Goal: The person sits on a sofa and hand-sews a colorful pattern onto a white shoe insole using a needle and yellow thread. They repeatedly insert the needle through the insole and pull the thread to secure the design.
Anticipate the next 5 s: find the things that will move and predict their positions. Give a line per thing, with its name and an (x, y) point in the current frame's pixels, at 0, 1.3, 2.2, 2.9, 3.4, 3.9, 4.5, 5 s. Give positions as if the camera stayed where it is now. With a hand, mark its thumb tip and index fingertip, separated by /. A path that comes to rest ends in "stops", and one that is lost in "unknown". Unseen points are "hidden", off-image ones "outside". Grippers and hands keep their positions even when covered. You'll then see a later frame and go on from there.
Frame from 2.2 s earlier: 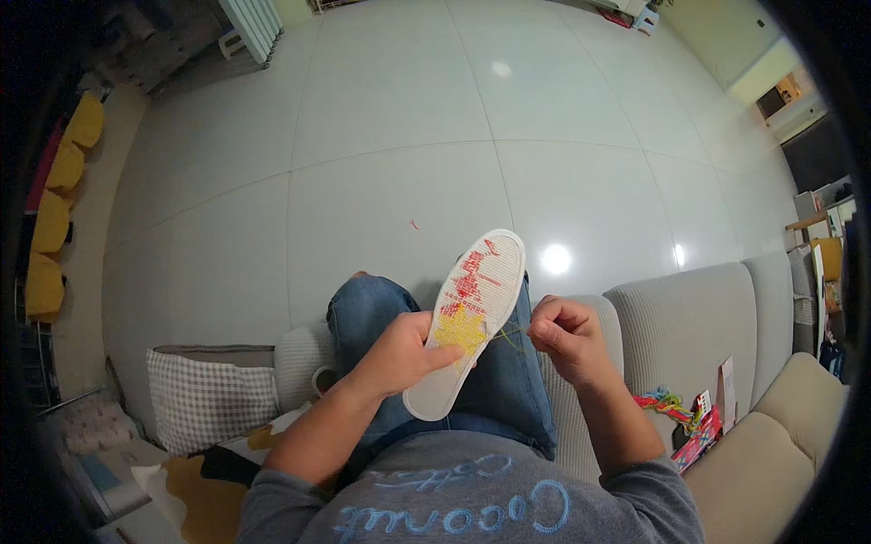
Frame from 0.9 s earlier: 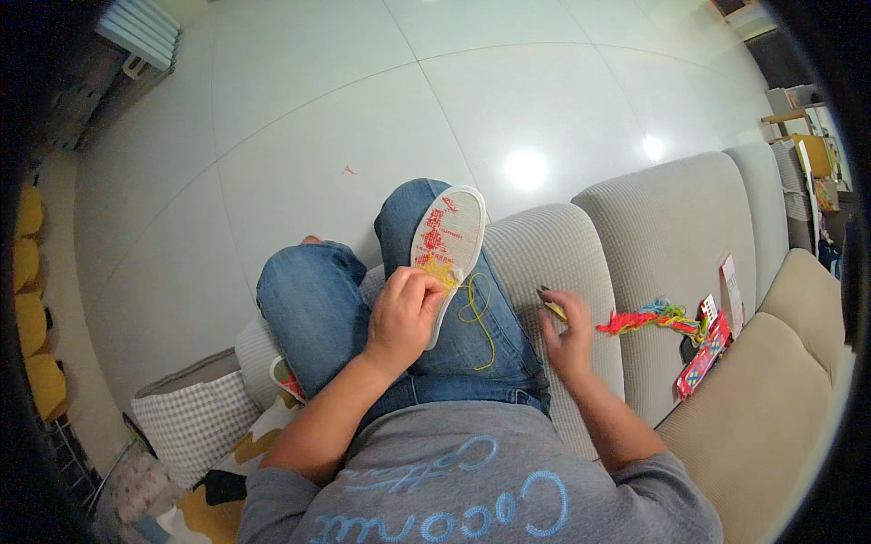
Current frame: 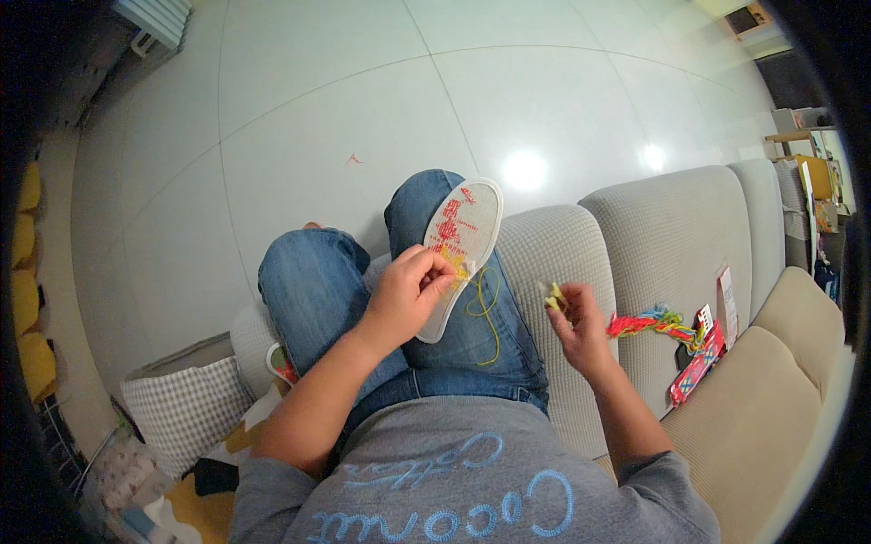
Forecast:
white embroidered shoe insole: (455, 256) (455, 256) (455, 256) (455, 256) (451, 259) (409, 273) (402, 270) (400, 271)
yellow thread snips: (554, 296) (471, 292) (546, 309) stops
needle with yellow thread: (482, 302) (468, 273) (483, 304) (483, 321) (603, 262) (458, 273) hidden hidden
left hand: (451, 280)/(445, 276) (451, 273)/(444, 271) (453, 308)/(449, 302) (448, 367)/(442, 359) (446, 299)/(420, 266) (412, 324)/(403, 279) (412, 344)/(419, 312) (401, 333)/(421, 310)
right hand: (548, 312)/(559, 292) (482, 309)/(483, 285) (519, 303)/(526, 283) (497, 336)/(505, 335) (643, 254)/(638, 262) (471, 263)/(451, 263) (435, 256)/(413, 262) (428, 259)/(412, 262)

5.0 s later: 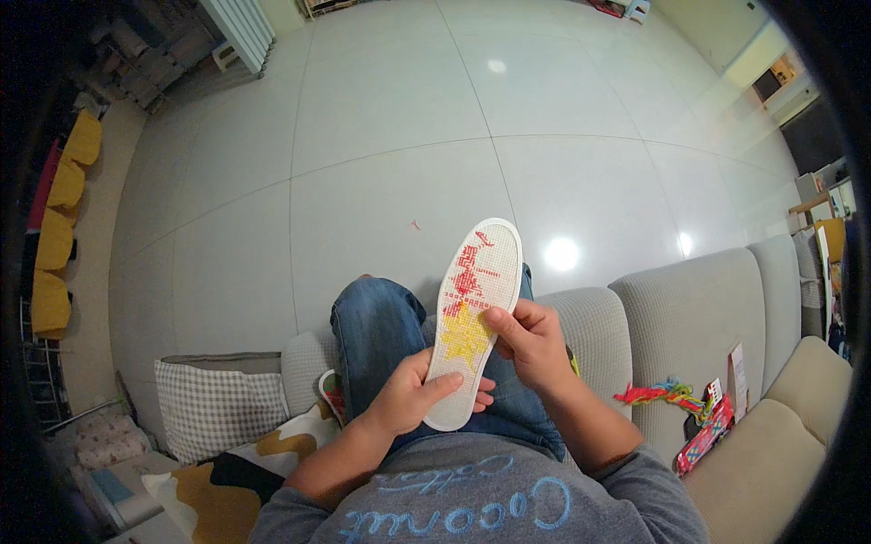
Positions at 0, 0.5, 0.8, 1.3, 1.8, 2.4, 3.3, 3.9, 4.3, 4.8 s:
needle with yellow thread: hidden hidden hidden hidden hidden (535, 320) (524, 356) (535, 344) (543, 326) (553, 319)
left hand: (461, 369)/(476, 356) (463, 376)/(474, 350) (464, 383)/(473, 351) (475, 375)/(443, 312) (482, 389)/(449, 356) (464, 361)/(458, 345) (480, 364)/(480, 372) (443, 368)/(451, 373) (420, 366)/(429, 369) (419, 368)/(437, 367)
right hand: (491, 314)/(476, 316) (497, 306)/(482, 309) (500, 305)/(485, 313) (532, 310)/(512, 320) (521, 301)/(498, 318) (600, 287)/(556, 330) (562, 351)/(557, 346) (654, 260)/(643, 264) (693, 250)/(677, 249) (693, 251)/(683, 255)

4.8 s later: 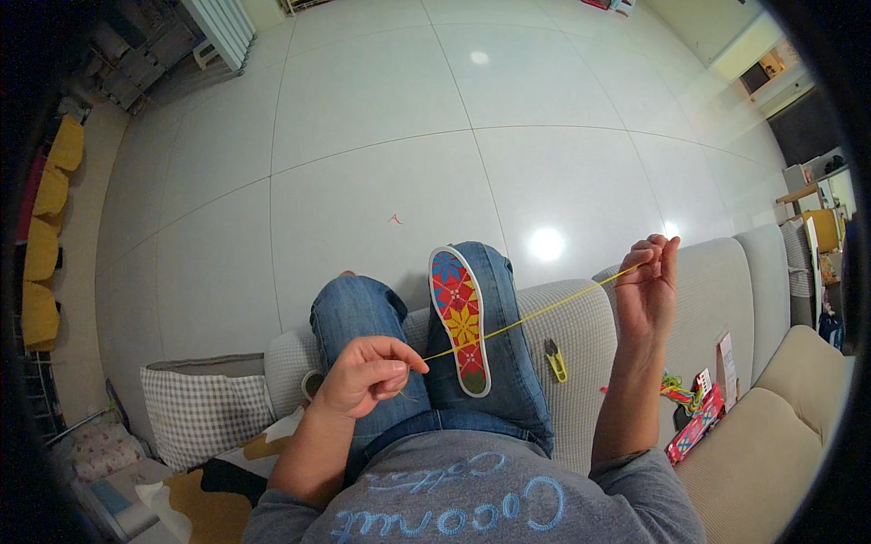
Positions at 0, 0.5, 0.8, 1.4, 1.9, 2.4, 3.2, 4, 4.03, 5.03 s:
white embroidered shoe insole: (460, 320) (460, 320) (460, 320) (460, 320) (460, 320) (441, 318) (401, 363) (382, 357) (381, 357) (342, 358)
needle with yellow thread: (535, 314) (539, 313) (540, 316) (538, 326) hidden hidden (443, 321) (485, 328) (486, 329) (372, 393)
left hand: (399, 367)/(417, 366) (404, 370)/(419, 366) (404, 366)/(412, 369) (389, 375)/(397, 379) (422, 344)/(419, 319) (446, 292)/(437, 273) (425, 372)/(432, 330) (417, 372)/(416, 317) (417, 372)/(416, 317) (331, 318)/(423, 326)
right hand: (680, 243)/(670, 247) (690, 243)/(678, 247) (692, 245)/(680, 252) (703, 252)/(693, 260) (729, 265)/(718, 275) (813, 320)/(813, 310) (455, 316)/(448, 324) (504, 337)/(504, 325) (502, 339)/(503, 326) (412, 399)/(395, 388)

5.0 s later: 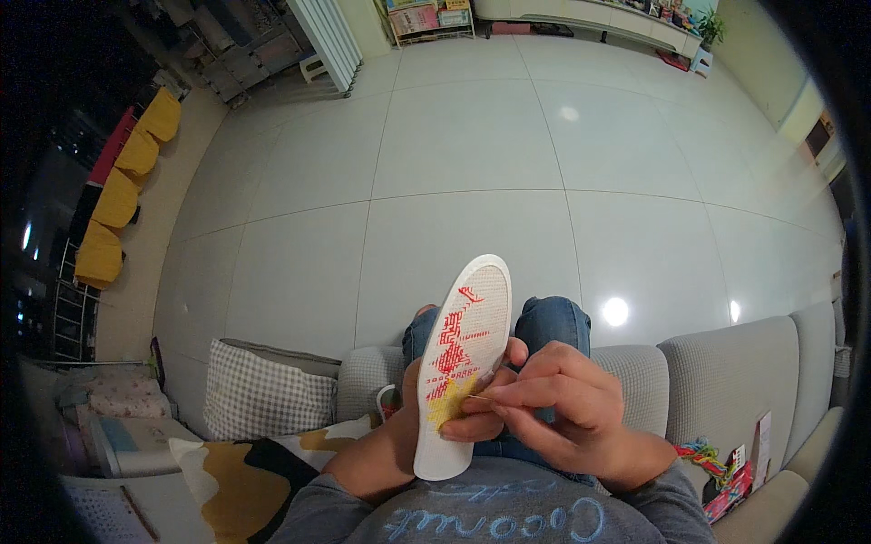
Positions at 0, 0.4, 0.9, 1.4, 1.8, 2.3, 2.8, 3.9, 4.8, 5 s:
white embroidered shoe insole: (463, 364) (467, 367) (473, 362) (490, 373) (484, 371) stops
needle with yellow thread: (476, 397) (463, 393) (476, 382) (497, 380) (512, 378) (528, 376) (528, 376) (532, 377) (526, 371) (524, 368)
left hand: (444, 335)/(519, 355) (454, 332)/(534, 333) (447, 366)/(514, 325) (502, 392)/(498, 336) (506, 383)/(502, 336) (502, 381)/(491, 328) (503, 379)/(489, 326) (503, 378)/(491, 345) stops
right hand: (503, 408)/(500, 393) (488, 419)/(488, 390) (499, 405)/(497, 382) (533, 382)/(532, 371) (534, 383)/(533, 372) (536, 383)/(531, 371) (534, 383)/(531, 372) (548, 391)/(545, 376) (541, 387)/(538, 372) (536, 392)/(537, 372)

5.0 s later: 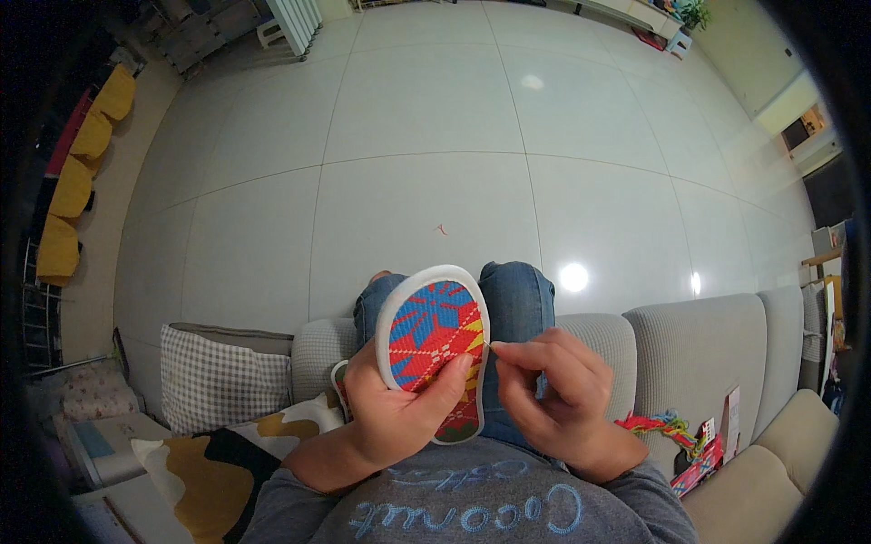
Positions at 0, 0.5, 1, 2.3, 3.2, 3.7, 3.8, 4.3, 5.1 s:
white embroidered shoe insole: (437, 351) (490, 395) (463, 383) (423, 352) (414, 351) (413, 350) (413, 350) (413, 354) (430, 361)
needle with yellow thread: (490, 345) (481, 333) hidden (549, 322) (564, 327) (566, 331) (566, 331) (567, 338) (477, 336)
left hand: (463, 362)/(449, 323) (483, 382)/(489, 350) (492, 415)/(504, 401) (432, 355)/(437, 294) (427, 357)/(428, 292) (426, 357)/(428, 294) (426, 357)/(428, 292) (425, 357)/(428, 289) (440, 370)/(444, 307)
right hand: (504, 371)/(505, 350) (500, 359)/(504, 349) (518, 378)/(530, 353) (659, 266)/(654, 276) (675, 287)/(669, 297) (679, 294)/(675, 301) (679, 294)/(674, 302) (675, 295)/(671, 303) (471, 377)/(469, 357)

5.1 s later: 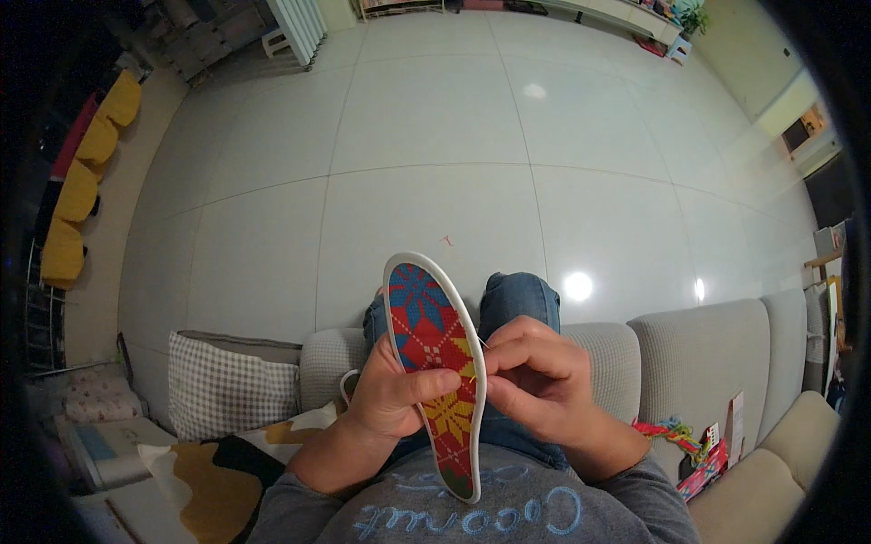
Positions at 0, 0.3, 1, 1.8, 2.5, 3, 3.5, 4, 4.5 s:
white embroidered shoe insole: (440, 370) (443, 368) (442, 369) (433, 359) (412, 361) (413, 361) (423, 350) (445, 363) (448, 363)
needle with yellow thread: (485, 345) hidden hidden (484, 348) (423, 370) (424, 371) (471, 356) hidden hidden
left hand: (449, 379)/(453, 319) (456, 376)/(456, 312) (455, 376)/(456, 312) (418, 343)/(460, 285) (398, 351)/(466, 300) (402, 342)/(460, 294) (434, 358)/(425, 281) (461, 367)/(460, 303) (462, 363)/(462, 301)
right hand: (479, 385)/(477, 366) (482, 380)/(484, 370) (488, 374)/(484, 364) (534, 345)/(532, 305) (455, 394)/(450, 368) (450, 402)/(452, 366) (493, 366)/(484, 354) (493, 369)/(490, 361) (493, 372)/(488, 363)

